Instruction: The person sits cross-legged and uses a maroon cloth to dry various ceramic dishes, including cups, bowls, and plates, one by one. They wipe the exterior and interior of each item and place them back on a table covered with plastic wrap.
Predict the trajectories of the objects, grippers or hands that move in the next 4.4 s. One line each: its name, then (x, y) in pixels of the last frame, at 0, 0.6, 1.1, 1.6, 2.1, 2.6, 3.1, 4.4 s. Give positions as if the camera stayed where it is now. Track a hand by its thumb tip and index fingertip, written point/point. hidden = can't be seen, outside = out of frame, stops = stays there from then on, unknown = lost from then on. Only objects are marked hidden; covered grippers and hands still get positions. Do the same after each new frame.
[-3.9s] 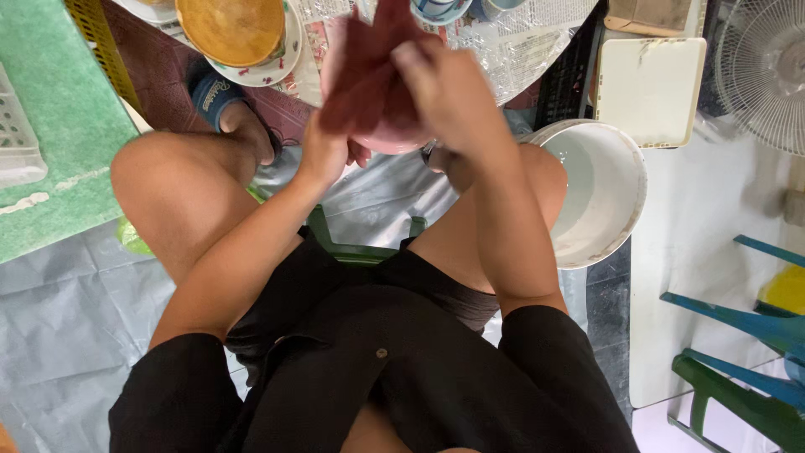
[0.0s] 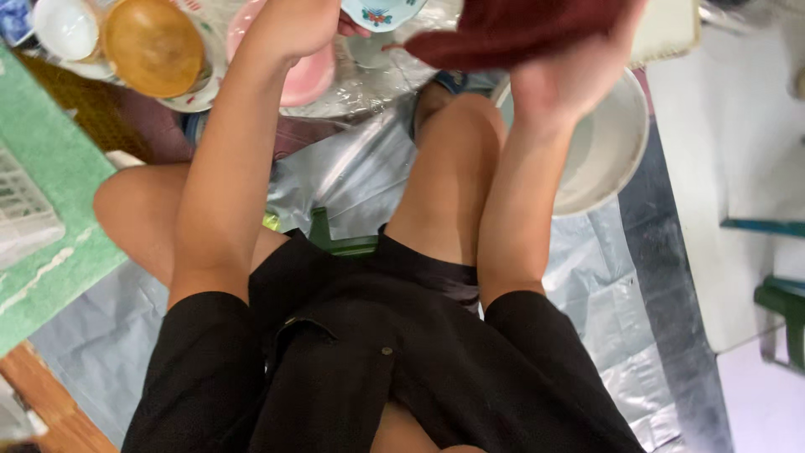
maroon cloth: (522, 31) (643, 252) (633, 187) (492, 155) (309, 114) (293, 146) (381, 35) (336, 191)
light blue floral bowl: (381, 10) (484, 54) (579, 95) (275, 123) (205, 131) (238, 125) (245, 124) (266, 160)
right hand: (626, 1)/outside (710, 287)/(677, 220) (688, 206)/(661, 154) unknown

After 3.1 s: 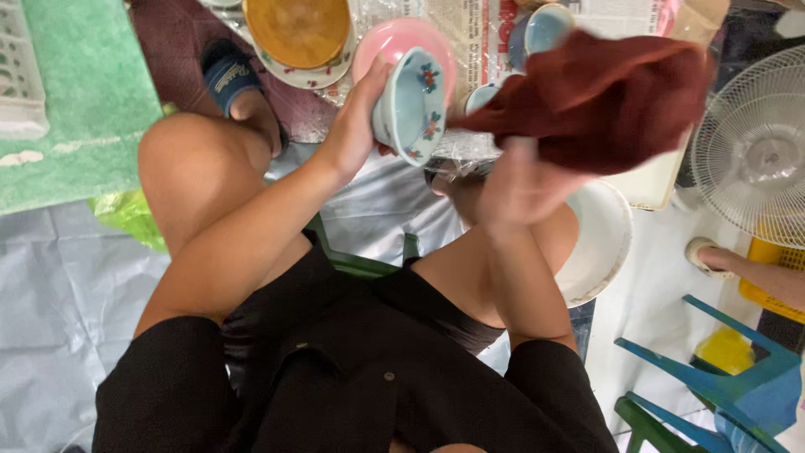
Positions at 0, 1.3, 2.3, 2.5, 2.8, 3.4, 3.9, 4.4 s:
maroon cloth: (597, 103) (416, 195) (491, 148) (507, 96) (487, 120) (453, 137) (448, 132) (438, 143)
light blue floral bowl: (413, 107) (421, 142) (366, 103) (385, 82) (394, 104) (392, 97) (400, 88) (406, 149)
left hand: (376, 64)/(420, 92) (422, 124)/(421, 119) (326, 108)/(357, 65) (339, 107)/(355, 54) (404, 168)/(358, 56) (406, 156)/(395, 45) (380, 104)/(389, 46) (428, 207)/(395, 90)
right hand: (525, 119)/(557, 76) (419, 144)/(412, 138) (526, 128)/(480, 93) (524, 121)/(507, 109) (444, 141)/(447, 112) (421, 118)/(419, 86) (408, 170)/(431, 122) (426, 153)/(433, 113)

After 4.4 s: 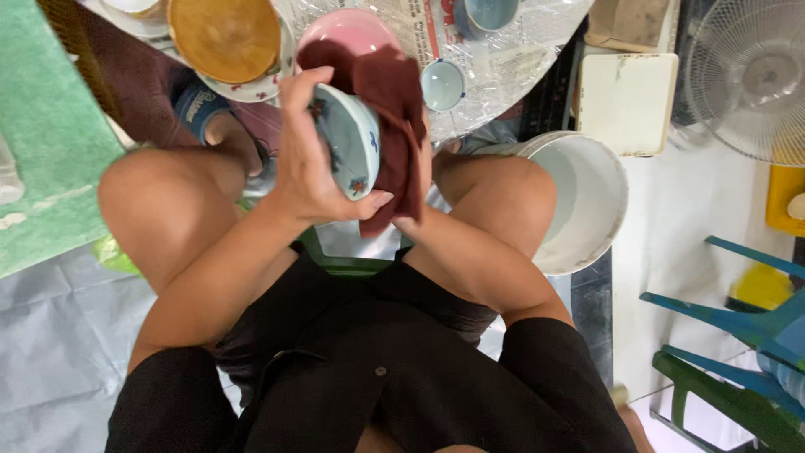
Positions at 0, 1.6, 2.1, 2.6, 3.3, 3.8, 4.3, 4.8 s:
maroon cloth: (390, 126) (545, 52) (559, 68) (583, 64) (473, 111) (368, 88) (493, 115) (347, 125)
light blue floral bowl: (346, 141) hidden hidden hidden hidden hidden hidden (324, 4)
white cup with blue stripes: (441, 86) (441, 86) (441, 86) (441, 86) (539, 148) (594, 183) (504, 160) (313, 110)
right hand: (378, 139)/(380, 96) (587, 69)/(552, 12) (600, 80)/(569, 29) (602, 81)/(587, 22) (508, 92)/(499, 63) (419, 99)/(419, 79) (458, 80)/(467, 64) (371, 147)/(369, 132)

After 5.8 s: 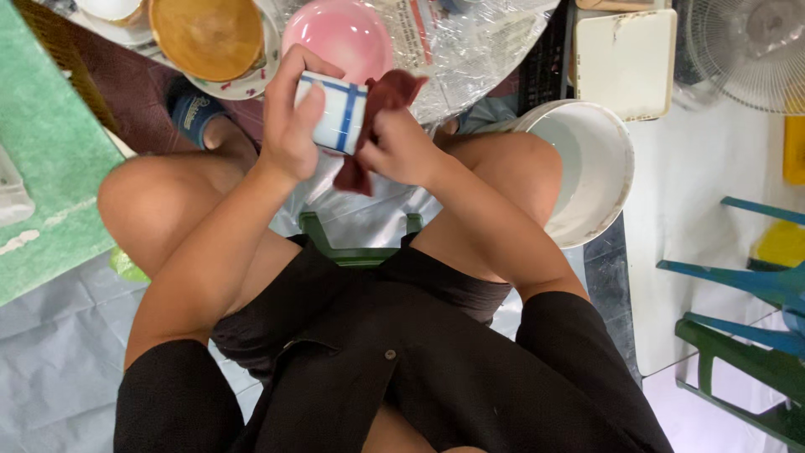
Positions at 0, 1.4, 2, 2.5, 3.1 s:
maroon cloth: (380, 116) (435, 80) (390, 91) (424, 91) (375, 103)
white cup with blue stripes: (332, 113) (342, 71) (328, 108) (340, 94) (352, 138)
left hand: (321, 91)/(333, 89) (347, 125)/(306, 9) (350, 143)/(352, 55) (337, 86)/(336, 54) (387, 127)/(380, 77)
right hand: (358, 143)/(347, 141) (498, 83)/(436, 36) (413, 139)/(392, 82) (350, 144)/(349, 109) (410, 95)/(380, 85)

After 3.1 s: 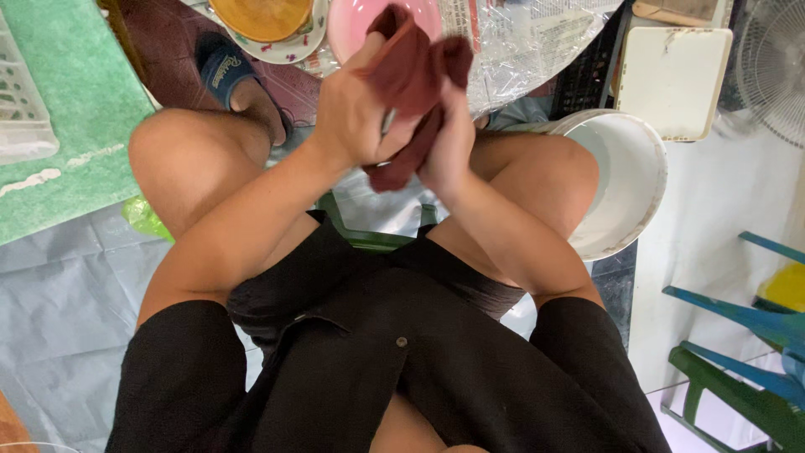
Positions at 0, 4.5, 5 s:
maroon cloth: (410, 88) (406, 24) (457, 39)
right hand: (447, 84)/(417, 71) (470, 12)/outside (497, 13)/outside

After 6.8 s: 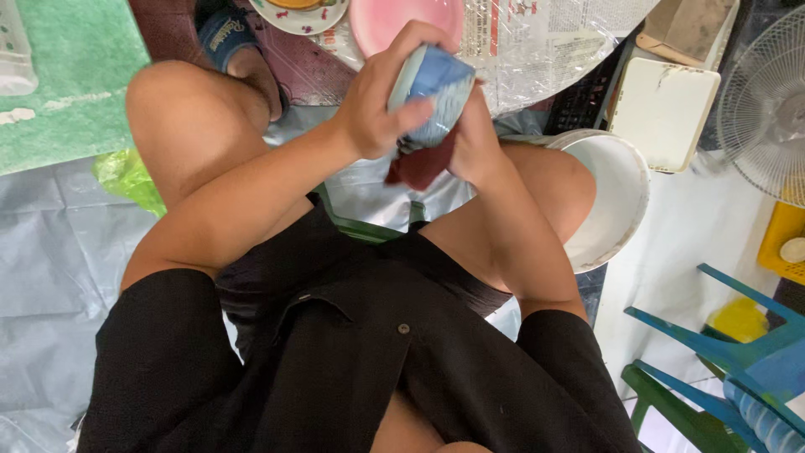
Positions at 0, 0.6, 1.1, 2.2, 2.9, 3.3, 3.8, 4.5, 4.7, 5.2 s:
maroon cloth: (423, 161) (543, 85) (437, 80) (491, 161) (551, 88) (515, 113) (542, 80) (461, 143) (424, 179) (424, 177)
blue patterned mug: (431, 93) (424, 64) (413, 106) (444, 125) (396, 46) (455, 71) (452, 88) (447, 110) (453, 119) (438, 116)
left hand: (427, 112)/(441, 58) (387, 16)/(444, 34) (401, 31)/(462, 51) (438, 172)/(462, 80) (323, 31)/(384, 9) (441, 152)/(421, 12) unknown
right hand: (422, 114)/(425, 80) (453, 91)/(450, 54) (457, 124)/(453, 118) (447, 109)/(427, 86) (553, 16)/outside (459, 83)/(472, 49) (459, 97)/(463, 62) (426, 149)/(416, 118) (421, 147)/(409, 124) (436, 98)/(412, 96)

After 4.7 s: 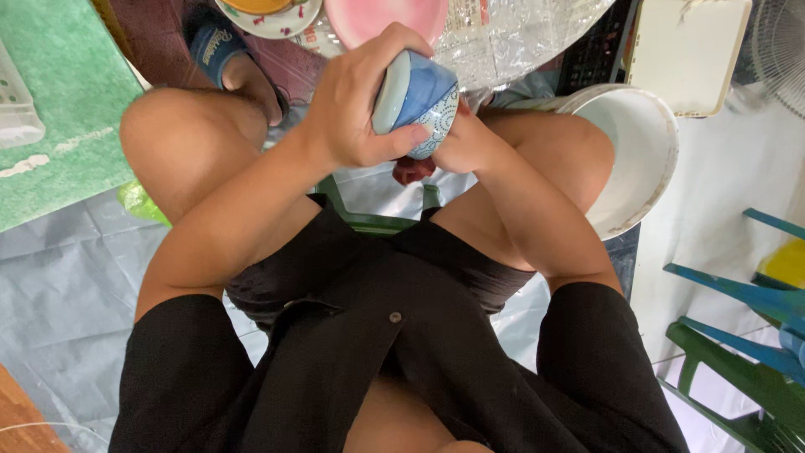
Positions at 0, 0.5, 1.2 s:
maroon cloth: (414, 167) (411, 166) (612, 15)
blue patterned mug: (418, 103) (403, 102) outside
left hand: (424, 135)/(415, 62) (403, 137)/(415, 42) outside
right hand: (407, 134)/(391, 112) (412, 81)/(388, 83) (700, 13)/outside

